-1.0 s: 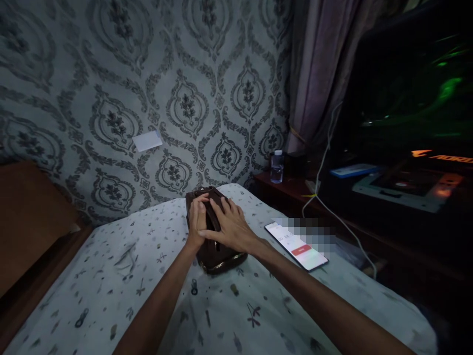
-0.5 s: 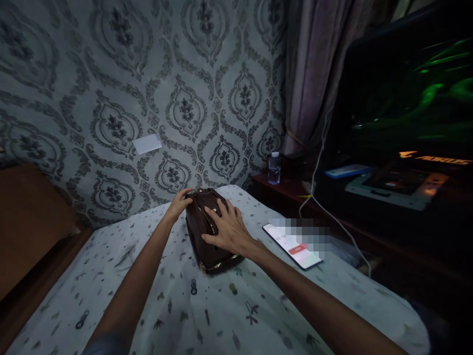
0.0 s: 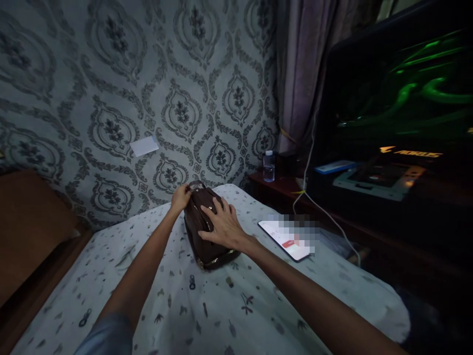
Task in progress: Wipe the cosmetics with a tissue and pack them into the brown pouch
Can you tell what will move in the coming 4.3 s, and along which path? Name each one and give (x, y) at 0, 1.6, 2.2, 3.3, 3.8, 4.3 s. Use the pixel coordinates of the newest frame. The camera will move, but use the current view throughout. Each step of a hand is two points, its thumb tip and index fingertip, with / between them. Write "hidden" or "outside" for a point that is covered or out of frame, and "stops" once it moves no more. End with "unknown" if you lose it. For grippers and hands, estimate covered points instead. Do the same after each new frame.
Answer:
left hand: (191, 192)/(192, 191) (213, 189)/(207, 195) (213, 195)/(211, 197) (211, 194)/(208, 197) (215, 202)/(212, 203) (194, 197)/(195, 198)
right hand: (199, 235)/(201, 206) (198, 235)/(202, 207) (206, 232)/(215, 208) (199, 227)/(216, 204) (199, 228)/(218, 203) (203, 226)/(214, 203)

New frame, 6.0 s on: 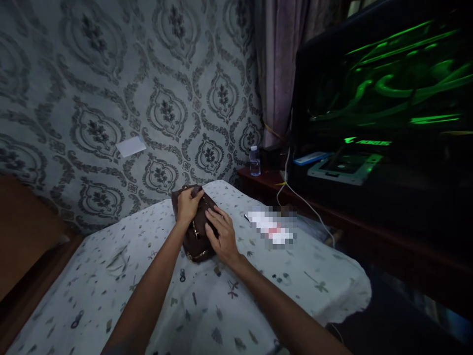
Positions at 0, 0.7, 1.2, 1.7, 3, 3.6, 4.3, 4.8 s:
left hand: (202, 191)/(201, 197) (203, 209)/(206, 202) (199, 215)/(204, 200) (198, 214)/(203, 202) (188, 216)/(193, 217) (194, 225)/(187, 210) (202, 227)/(205, 213) (203, 227)/(195, 209)
right hand: (207, 224)/(202, 212) (210, 223)/(212, 206) (212, 219)/(217, 205) (213, 219)/(219, 199) (203, 225)/(213, 203) (203, 227)/(211, 205) (213, 216)/(206, 214) (214, 221)/(211, 228)

